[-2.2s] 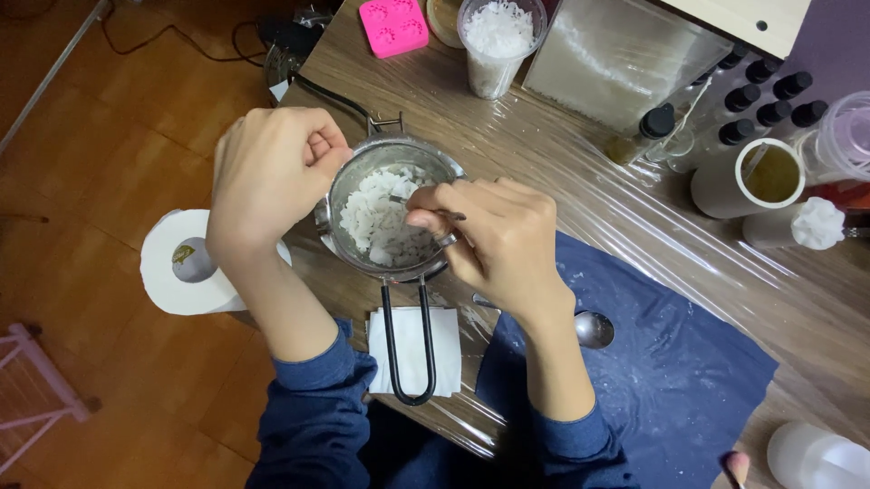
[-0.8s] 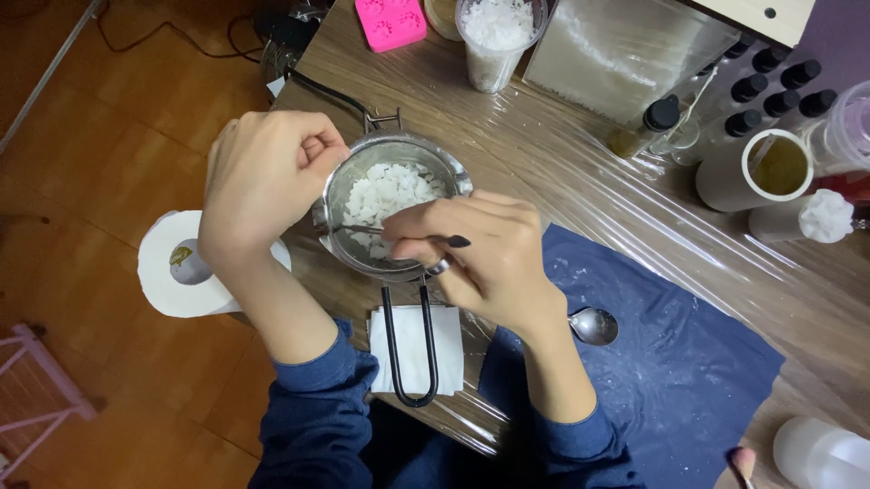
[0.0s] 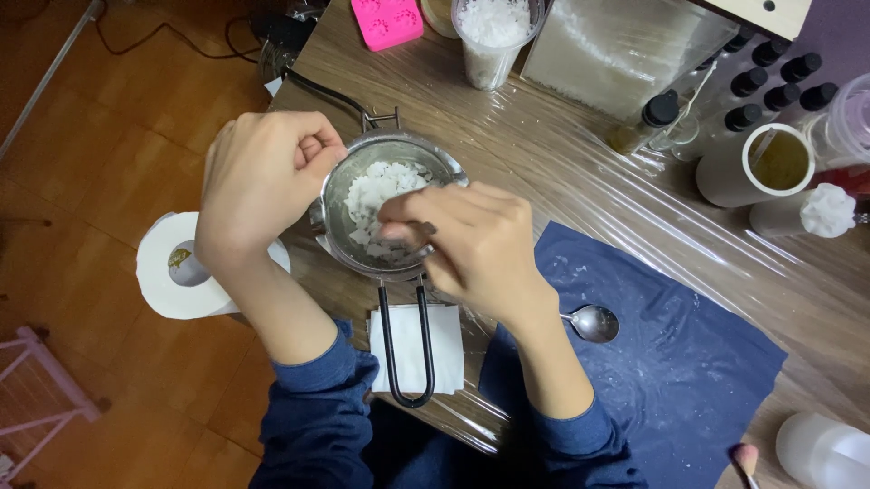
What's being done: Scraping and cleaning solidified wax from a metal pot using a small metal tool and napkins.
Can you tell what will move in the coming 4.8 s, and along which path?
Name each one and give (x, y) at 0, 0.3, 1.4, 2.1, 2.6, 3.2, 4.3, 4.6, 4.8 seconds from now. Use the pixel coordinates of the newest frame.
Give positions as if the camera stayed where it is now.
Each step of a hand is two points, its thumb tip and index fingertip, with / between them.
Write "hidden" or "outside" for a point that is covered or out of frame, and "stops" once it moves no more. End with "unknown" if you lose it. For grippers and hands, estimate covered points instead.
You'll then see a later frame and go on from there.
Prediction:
thin metal scraping tool: (405, 227) (395, 212) (424, 190) (427, 185) (465, 183) (467, 202) (471, 235) (472, 222) (461, 190)
left hand: (336, 151)/(335, 166) (335, 149)/(334, 166) (338, 153)/(334, 165) (339, 154)/(333, 166) (328, 158)/(323, 177) (344, 153)/(304, 187) (325, 153)/(313, 174) (341, 155)/(332, 177) (339, 170)/(336, 175)
right hand: (393, 221)/(403, 232) (390, 206)/(389, 215) (418, 191)/(417, 195) (418, 193)/(414, 192) (452, 190)/(460, 191) (444, 197)/(447, 205) (454, 234)/(449, 230) (455, 212)/(447, 212) (450, 196)/(452, 191)

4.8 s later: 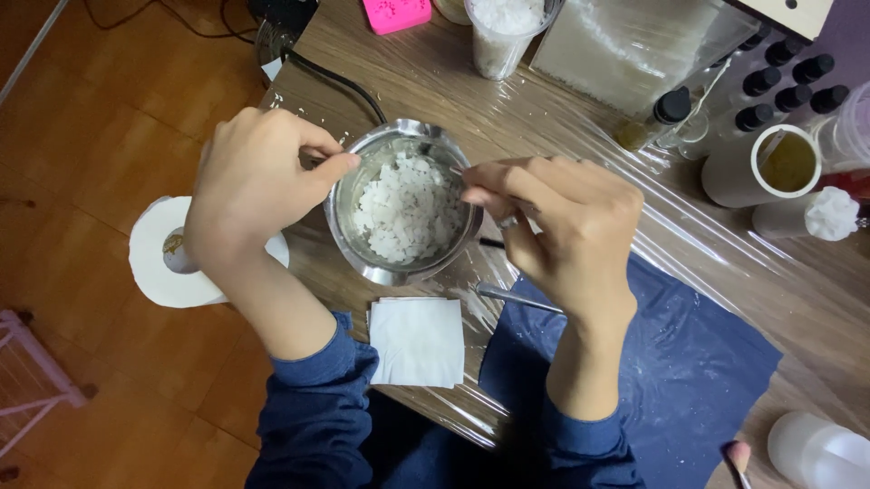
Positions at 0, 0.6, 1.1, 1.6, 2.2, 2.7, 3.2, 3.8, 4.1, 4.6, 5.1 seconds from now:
steel melting pot with black handle: (404, 201) (406, 186) (408, 184) (403, 194) stops
thin metal scraping tool: (478, 181) (479, 175) (449, 180) (462, 217) (485, 200) (496, 199) (496, 198) (518, 190) (542, 203) (568, 189) (590, 196)
small white napkin scrap: hidden hidden hidden hidden hidden hidden hidden hidden (408, 161) (407, 143) (410, 186)
left hand: (346, 157)/(342, 162) (355, 128)/(330, 146) (352, 150)/(344, 149) (341, 160)/(340, 161) (380, 139)/(353, 173) (410, 180)/(392, 194) (406, 182)/(391, 195) (390, 169)/(401, 186) (400, 156)/(393, 175) (411, 147)/(391, 149) (431, 188)/(392, 192)
right hand: (468, 186)/(469, 182) (482, 167)/(473, 183) (452, 188)/(447, 194) (447, 223)/(449, 225) (475, 205)/(470, 205) (478, 192)/(490, 200) (463, 184)/(477, 192) (496, 191)/(491, 194) (540, 195)/(523, 198) (601, 182)/(550, 183) (647, 195)/(591, 185)

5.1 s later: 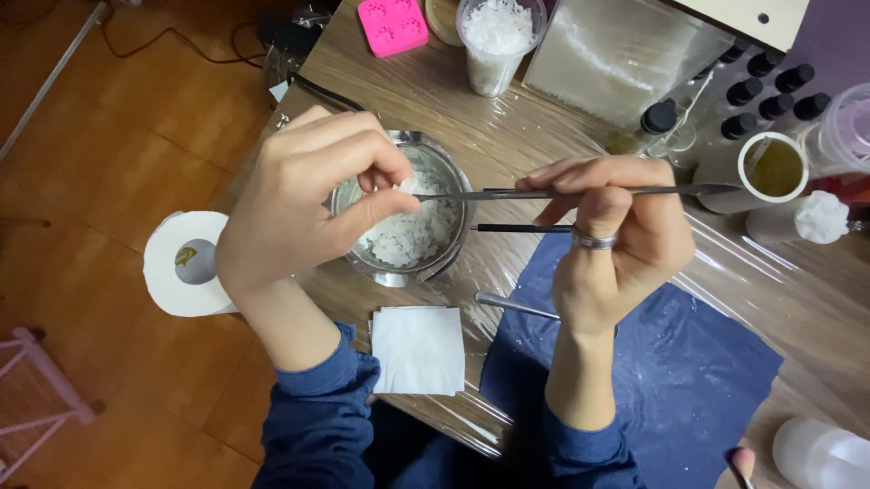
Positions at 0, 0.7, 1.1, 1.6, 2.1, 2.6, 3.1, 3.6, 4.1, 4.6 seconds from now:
thin metal scraping tool: (571, 193) (482, 223) (483, 219) (489, 226) (504, 220) (476, 229) (483, 254) (491, 281) (512, 301) (503, 275)
small white napkin scrap: (406, 189) (419, 217) (416, 226) (423, 207) (423, 204) (401, 194) (410, 236) (398, 216) (387, 199) (377, 183)
left hand: (426, 191)/(390, 195) (441, 224)/(423, 218) (424, 216)/(417, 227) (428, 208)/(417, 218) (413, 198)/(420, 203) (395, 181)/(403, 179) (412, 245)/(396, 255) (422, 236)/(392, 237) (420, 223)/(409, 256) (386, 180)/(382, 171)
right hand: (620, 188)/(573, 183) (434, 225)/(437, 214) (425, 224)/(429, 226) (433, 209)/(427, 211) (430, 207)/(429, 193) (423, 210)/(420, 197) (423, 244)/(417, 228) (464, 214)/(432, 217) (453, 253)/(441, 262) (507, 217)/(539, 140)

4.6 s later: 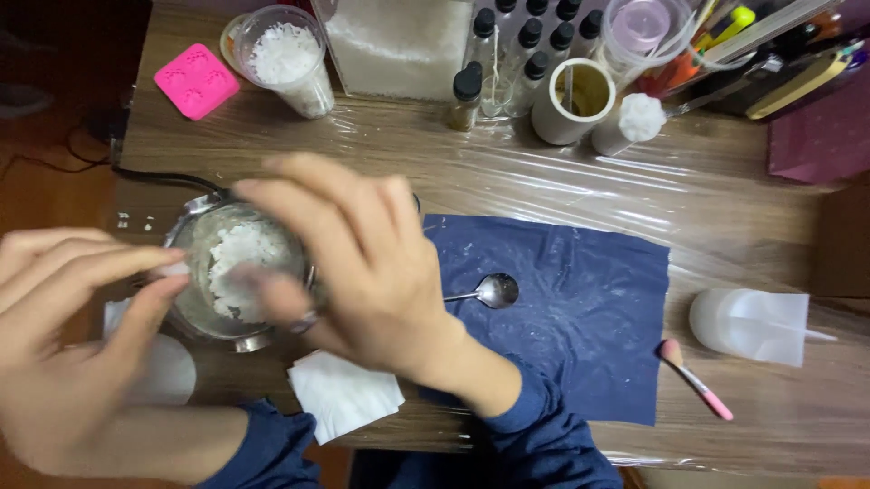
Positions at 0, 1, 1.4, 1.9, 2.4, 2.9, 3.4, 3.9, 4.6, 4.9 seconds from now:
thin metal scraping tool: (299, 315) (243, 273) (220, 271) (224, 263) (228, 259) (230, 249) (238, 244) (244, 242) (253, 248) (253, 256)
small white napkin scrap: (173, 268) (182, 256) (138, 273) hidden hidden hidden hidden hidden hidden hidden
left hand: (182, 261)/(173, 253) (159, 262)/(190, 269) (138, 269)/(156, 287) (182, 268)/(167, 258) (177, 264)/(164, 254) (173, 266)/(169, 258) (171, 264)/(170, 262) (176, 267)/(173, 258) (138, 256)/(165, 248) (154, 262)/(175, 241)
right hand: (239, 274)/(253, 184) (234, 283)/(251, 283) (212, 279)/(221, 270) (218, 266)/(227, 265) (220, 256)/(242, 263) (220, 248)/(239, 252) (232, 239)/(258, 249) (246, 236)/(262, 246) (252, 243)/(251, 254) (251, 250)/(249, 264)

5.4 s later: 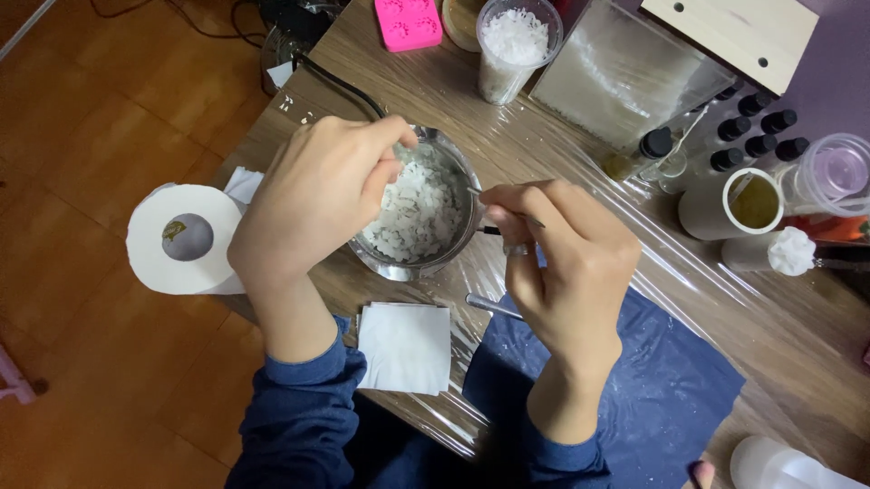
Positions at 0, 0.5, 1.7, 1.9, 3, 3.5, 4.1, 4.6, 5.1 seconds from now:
thin metal scraping tool: (500, 204) (494, 212) (444, 222) (444, 223) (439, 216) (426, 212) (429, 213) (427, 216) (453, 221)
left hand: (385, 159)/(405, 146) (365, 170)/(373, 185) (440, 214)/(396, 226) (437, 209)/(402, 223) (436, 222)/(398, 227) (422, 217)/(381, 222) (434, 213)/(379, 220) (421, 211)/(385, 219) (450, 204)/(405, 216)
right hand: (502, 198)/(484, 209) (495, 200)/(485, 219) (428, 221)/(423, 222) (436, 217)/(423, 221) (439, 209)/(427, 214) (426, 209)/(412, 212) (428, 208)/(410, 210) (426, 210)/(412, 212) (469, 201)/(435, 204)

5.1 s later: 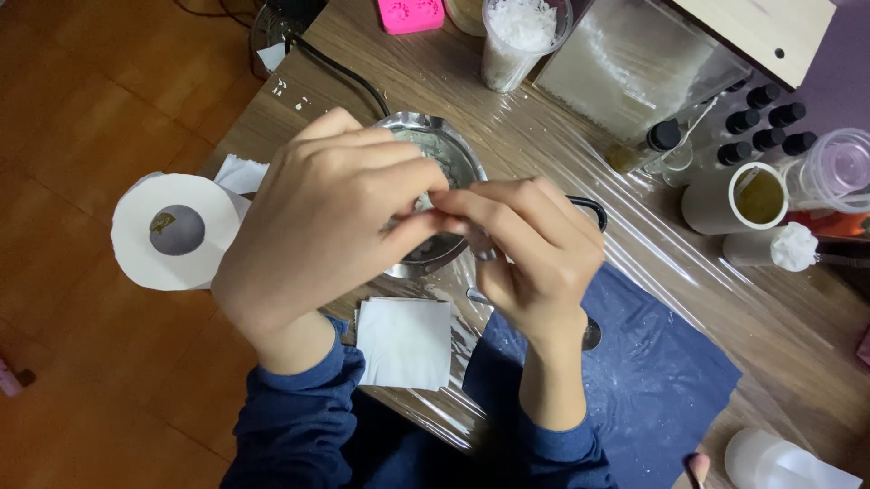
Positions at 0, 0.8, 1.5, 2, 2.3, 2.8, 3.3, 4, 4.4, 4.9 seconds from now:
thin metal scraping tool: (462, 221) (462, 212) (437, 181) (472, 195) (445, 183) (491, 201) (461, 190) hidden hidden hidden
small white napkin scrap: (424, 204) (422, 199) (372, 151) (373, 158) (379, 160) (379, 162) (396, 162) hidden hidden hidden
left hand: (458, 202)/(410, 214) (433, 190)/(402, 208) (366, 154)/(370, 149) (369, 162)/(379, 158) (373, 161)/(383, 162) (373, 165)/(377, 174) (398, 171)/(399, 162) (512, 217)/(473, 199) (515, 185)/(467, 199) (531, 206)/(449, 224)
right hand: (480, 201)/(443, 202) (470, 192)/(443, 200) (470, 181)/(439, 184) (495, 187)/(467, 192) (472, 180)/(445, 189) (506, 203)/(489, 198) (482, 184)/(459, 189) (505, 216)/(467, 196) (508, 192)/(481, 219) (537, 202)/(479, 211)

